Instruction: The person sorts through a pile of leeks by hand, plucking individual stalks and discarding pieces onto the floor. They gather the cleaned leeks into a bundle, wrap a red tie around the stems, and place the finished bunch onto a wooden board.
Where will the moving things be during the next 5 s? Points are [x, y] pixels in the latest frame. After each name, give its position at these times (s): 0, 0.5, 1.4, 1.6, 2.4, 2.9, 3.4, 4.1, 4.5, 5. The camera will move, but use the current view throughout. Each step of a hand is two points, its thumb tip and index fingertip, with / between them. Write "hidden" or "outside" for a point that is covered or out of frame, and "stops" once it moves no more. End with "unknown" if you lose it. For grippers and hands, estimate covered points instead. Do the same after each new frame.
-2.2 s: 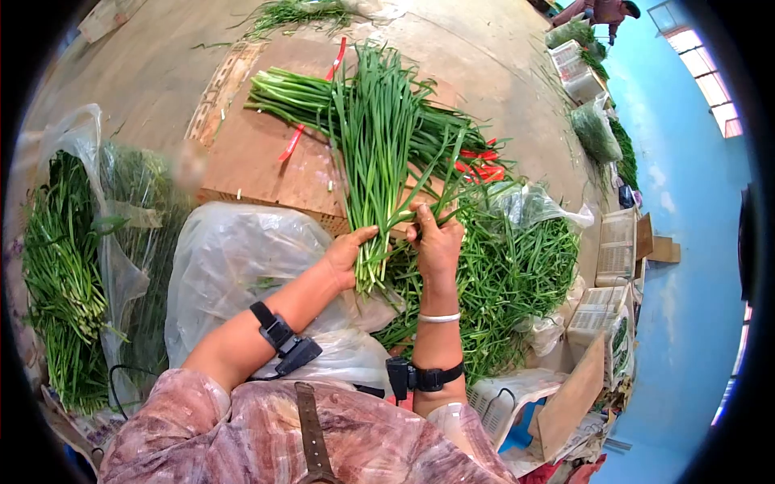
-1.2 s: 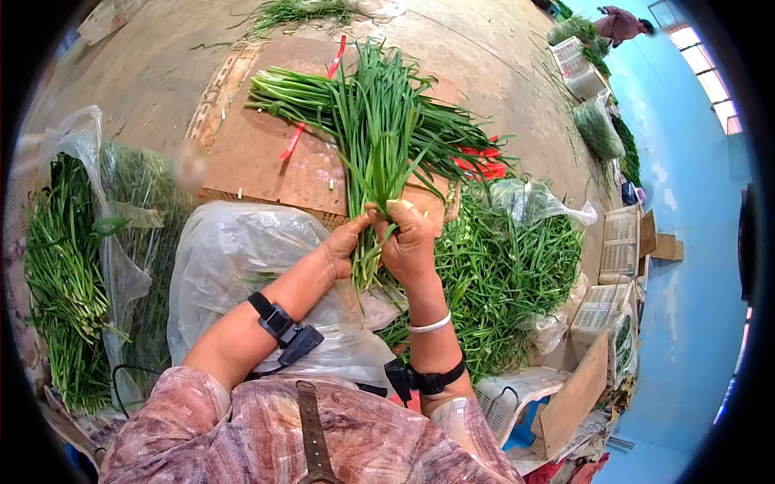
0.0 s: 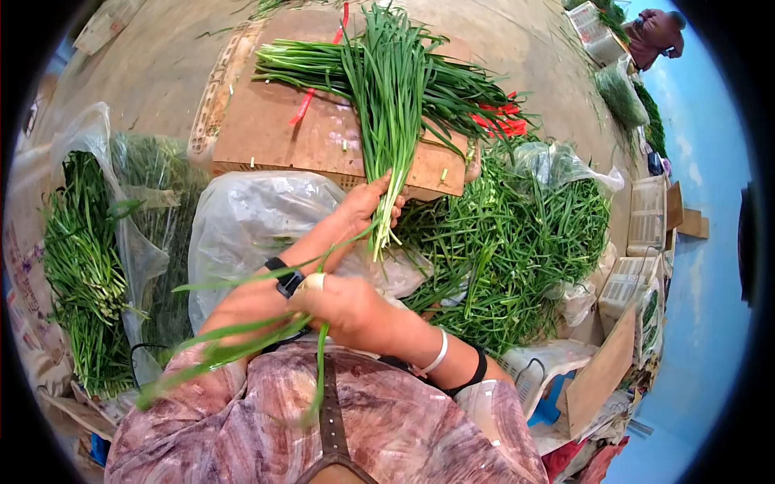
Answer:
bunch of cleaned leeks: [391, 119] [391, 118] [389, 116] [390, 115] [386, 100] [386, 111] [442, 128] [449, 161] [461, 120] [445, 44]
left hand: [389, 166]/[403, 188] [395, 171]/[402, 189] [397, 178]/[397, 187] [400, 181]/[399, 192] [380, 182]/[385, 193] [380, 172]/[398, 188] [385, 217]/[370, 161] [438, 192]/[423, 183] [494, 132]/[493, 100] [458, 80]/[454, 51]
right hand: [316, 303]/[301, 293] [484, 252]/[508, 237] [407, 312]/[399, 299] [396, 250]/[401, 216] [348, 221]/[351, 207] [408, 146]/[415, 143] [394, 154]/[393, 151] [416, 198]/[413, 186] [419, 187]/[431, 167] [395, 102]/[406, 79]

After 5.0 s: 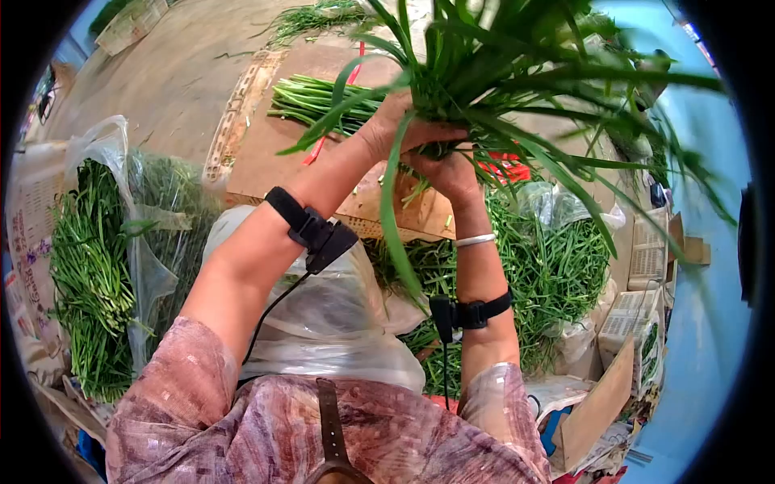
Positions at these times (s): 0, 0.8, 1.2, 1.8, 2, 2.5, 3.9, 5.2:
bunch of cleaned leeks: [454, 97] [532, 144] [485, 170] [421, 153] [423, 150] [422, 147] [414, 324] [356, 99]
left hand: [465, 136]/[463, 105] [470, 232]/[468, 135] [447, 228]/[453, 216] [439, 199]/[445, 203] [448, 201]/[453, 201] [449, 201]/[455, 201] [345, 355]/[341, 360] [318, 106]/[321, 125]
right hand: [404, 151]/[416, 128] [506, 135]/[501, 119] [474, 150]/[464, 143] [483, 231]/[500, 208] [431, 235]/[472, 203] [458, 217]/[481, 184] [337, 375]/[323, 298] [349, 88]/[348, 81]

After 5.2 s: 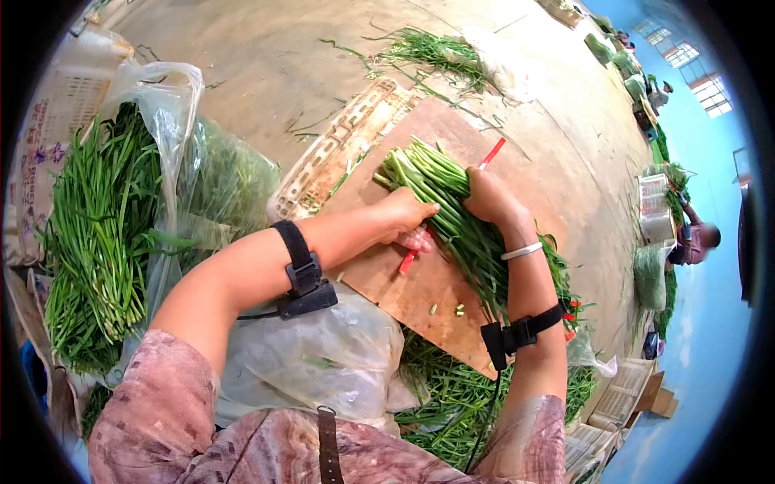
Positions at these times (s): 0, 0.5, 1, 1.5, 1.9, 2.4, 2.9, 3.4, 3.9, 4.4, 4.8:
bunch of cleaned leeks: [472, 206] [492, 184] [476, 202] [474, 211] hidden hidden hidden hidden hidden hidden hidden
bunch of untrimmed leeks: [107, 230] [107, 230] [107, 230] [107, 230] [107, 230] [105, 237] [100, 208] [106, 201] [61, 148] [131, 286] outside
left hand: [440, 202]/[431, 222] [438, 201]/[427, 225] [438, 203]/[428, 215] [447, 204]/[439, 211] [350, 458]/[358, 407] [102, 329]/[107, 316] [109, 332]/[116, 294] [112, 329]/[109, 297] [94, 356]/[81, 314] unknown
right hand: [472, 191]/[472, 180] [470, 185]/[472, 167] [464, 197]/[468, 166] [449, 197]/[465, 165] [380, 183]/[393, 144] [89, 299]/[126, 284] [106, 293]/[110, 277] [107, 284]/[108, 271] unknown

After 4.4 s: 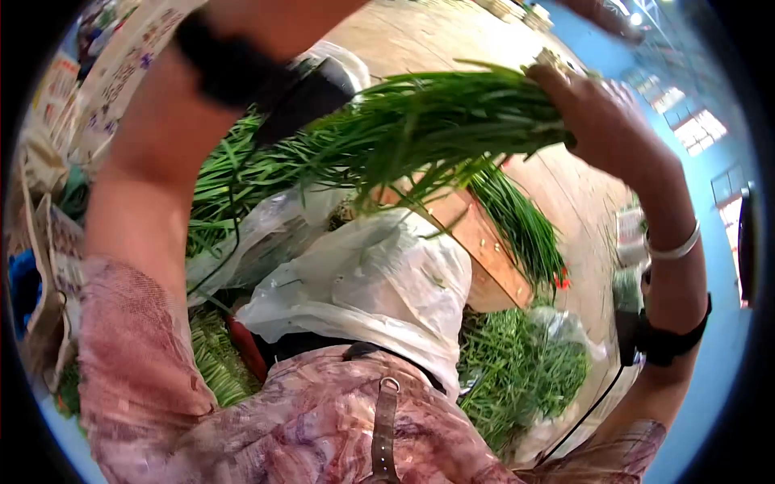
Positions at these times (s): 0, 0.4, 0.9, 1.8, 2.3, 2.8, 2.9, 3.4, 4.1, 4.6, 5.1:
bunch of untrimmed leeks: [442, 119] [513, 198] [437, 290] [438, 298] [491, 287] [485, 286] [477, 284] [448, 285] stops
left hand: [607, 58]/outside [483, 199]/[461, 189] [465, 261]/[471, 306] [411, 325]/[416, 317] [458, 292]/[465, 283] [473, 297]/[469, 293] [476, 294]/[471, 297] [445, 286]/[440, 297] [437, 285]/[432, 295] [441, 285]/[445, 299] [440, 290]/[441, 299]
right hand: [570, 114]/[539, 70] [627, 175]/[613, 141] [538, 262]/[533, 250] [514, 302]/[528, 259] [574, 315]/[575, 302] [529, 338]/[530, 328] [524, 340]/[525, 332] [511, 337]/[509, 333] [524, 346]/[520, 344] [504, 334]/[503, 328] [523, 341]/[521, 340]

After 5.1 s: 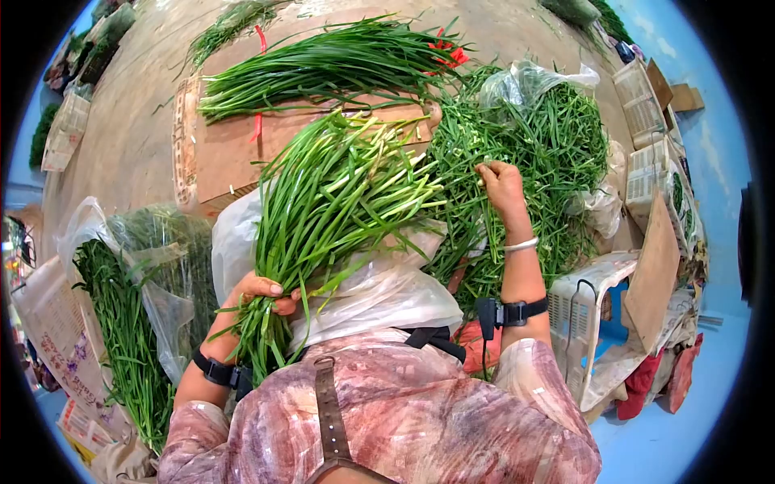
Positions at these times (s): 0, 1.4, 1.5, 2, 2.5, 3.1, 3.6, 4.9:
bunch of untrimmed leeks: [327, 215] [325, 214] [324, 212] [316, 216] [332, 227] [330, 231] [325, 241] [335, 245]
left hand: [275, 287]/[302, 272] [276, 283]/[295, 289] [275, 283]/[295, 285] [264, 290]/[294, 277] [270, 310]/[296, 286] [287, 311]/[302, 283] [296, 318]/[307, 272] [297, 314]/[306, 265]
right hand: [474, 168]/[474, 167] [443, 163]/[443, 165] [476, 155]/[474, 160] [404, 174]/[406, 172] [452, 158]/[447, 163] [477, 151]/[473, 151] [393, 184]/[407, 178] [460, 147]/[454, 150]

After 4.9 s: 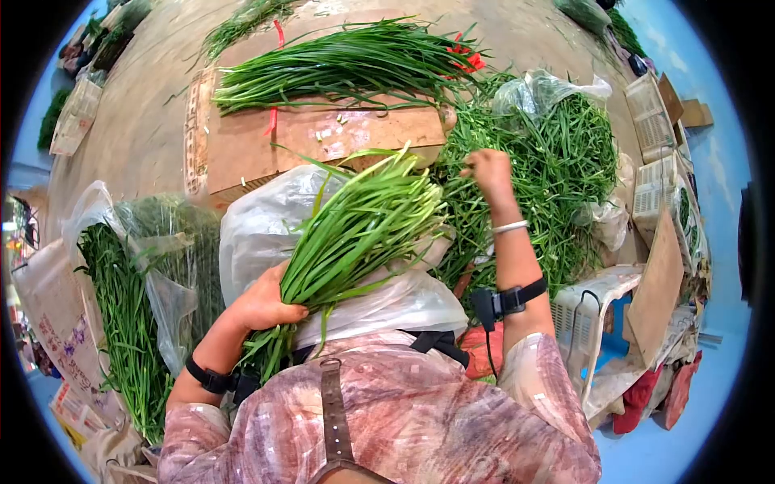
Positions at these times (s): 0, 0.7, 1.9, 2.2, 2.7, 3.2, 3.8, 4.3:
bunch of untrimmed leeks: [345, 242] [343, 243] [312, 235] [317, 231] [317, 229] [320, 228] [307, 227] [301, 230]
yellowed leek leaf: hidden [321, 198] [393, 205] [471, 200] hidden hidden hidden hidden
left hand: [304, 310]/[315, 261] [302, 309]/[313, 260] [245, 260]/[251, 215] [250, 257]/[257, 215] [252, 258]/[261, 219] [258, 256]/[254, 216] [246, 244]/[253, 213] [243, 248]/[257, 218]
right hand: [474, 151]/[468, 154] [451, 149]/[448, 149] [467, 214]/[463, 216] [489, 198]/[496, 191] [419, 165]/[414, 170] [424, 181]/[430, 184] [497, 208]/[495, 210] [387, 189]/[373, 181]

